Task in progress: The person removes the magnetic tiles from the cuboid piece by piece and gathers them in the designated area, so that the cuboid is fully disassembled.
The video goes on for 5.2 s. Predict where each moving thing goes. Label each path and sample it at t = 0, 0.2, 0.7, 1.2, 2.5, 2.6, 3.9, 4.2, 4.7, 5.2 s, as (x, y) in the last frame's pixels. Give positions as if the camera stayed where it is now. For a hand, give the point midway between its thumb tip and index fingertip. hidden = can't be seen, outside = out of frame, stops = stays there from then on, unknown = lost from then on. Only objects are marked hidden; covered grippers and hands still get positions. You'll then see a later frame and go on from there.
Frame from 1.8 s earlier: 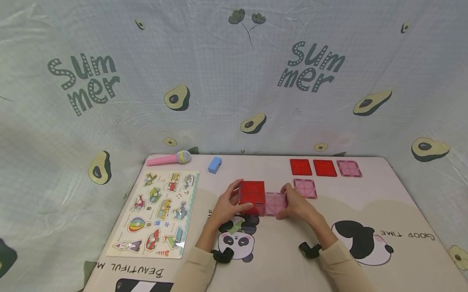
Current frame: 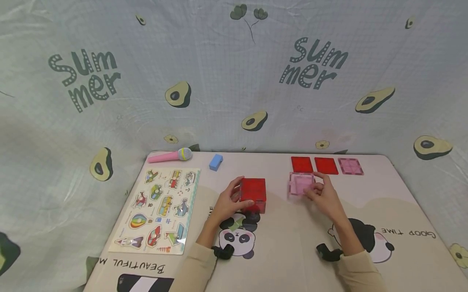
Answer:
pink square magnetic tile: (301, 184) (308, 182) (320, 179) (330, 182) (332, 187) stops
right hand: (306, 182) (314, 178) (326, 177) (336, 178) (340, 190) (340, 190) (304, 173) (291, 176) (270, 183) (259, 191)

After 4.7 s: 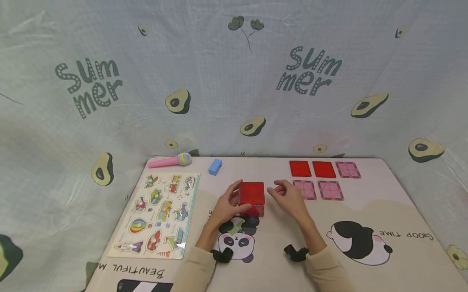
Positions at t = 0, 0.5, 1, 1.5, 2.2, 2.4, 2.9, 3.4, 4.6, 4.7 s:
red square magnetic tile: (252, 193) (252, 193) (252, 193) (252, 191) (259, 182) (265, 180) (281, 177) (303, 179) (348, 183) (353, 184)
right hand: (268, 187) (258, 194) (257, 194) (257, 191) (264, 183) (270, 181) (287, 178) (310, 179) (357, 181) (362, 182)

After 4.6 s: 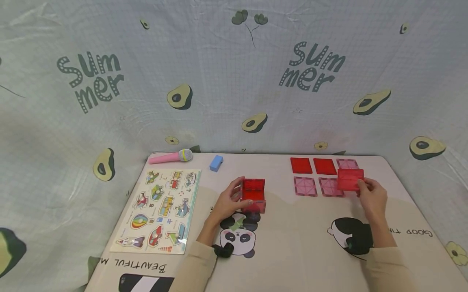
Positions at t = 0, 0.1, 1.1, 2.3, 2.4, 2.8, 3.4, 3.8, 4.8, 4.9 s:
red square magnetic tile: (350, 180) (355, 181) (359, 186) stops
right hand: (358, 179) (362, 179) (366, 187) (356, 176) (352, 175) (335, 175) (306, 180) (284, 184) (257, 205) (257, 205)

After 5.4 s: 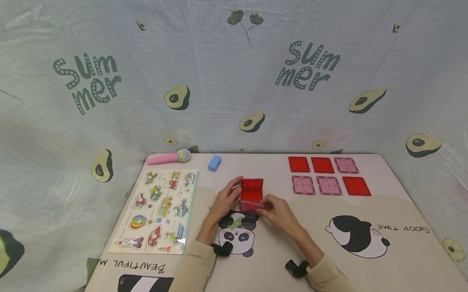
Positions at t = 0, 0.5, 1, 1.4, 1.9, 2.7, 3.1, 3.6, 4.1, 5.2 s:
pink square magnetic tile: (252, 208) (259, 209) (276, 205) (289, 205) (302, 206) (308, 209) stops
right hand: (255, 209) (262, 206) (279, 201) (292, 198) (306, 198) (312, 203) (313, 204) (306, 190) (286, 183) (257, 182)

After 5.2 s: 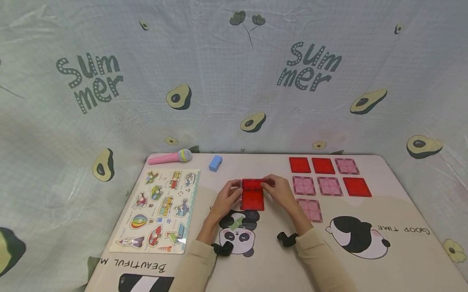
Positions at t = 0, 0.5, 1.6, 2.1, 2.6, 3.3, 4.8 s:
red square magnetic tile: (253, 184) (254, 182) (276, 175) (305, 180) (329, 192) (337, 208) (341, 213)
right hand: (258, 182) (259, 179) (283, 177) (314, 177) (338, 185) (345, 200) (319, 189)

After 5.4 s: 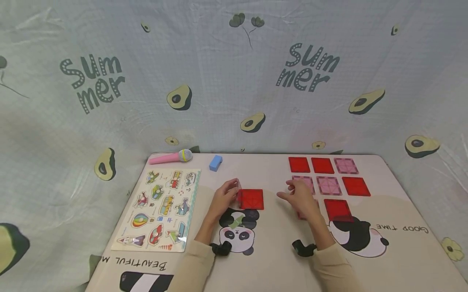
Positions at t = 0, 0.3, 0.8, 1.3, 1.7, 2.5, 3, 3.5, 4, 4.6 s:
red square magnetic tile: (252, 200) (252, 200) (254, 199) (257, 200) (259, 199) (274, 193) (297, 189) (323, 188) (346, 192) (363, 203)
pink square magnetic tile: (238, 194) (237, 195) (234, 197) (235, 198) (236, 199) (239, 200) (249, 201) (267, 213) (286, 228) (301, 241)
left hand: (235, 183) (231, 184) (226, 188) (226, 190) (228, 193) (231, 195) (239, 196) (256, 206) (275, 222) (289, 235)
right hand: (280, 189) (267, 192) (258, 197) (261, 197) (263, 195) (278, 190) (303, 186) (331, 183) (355, 188) (374, 198)

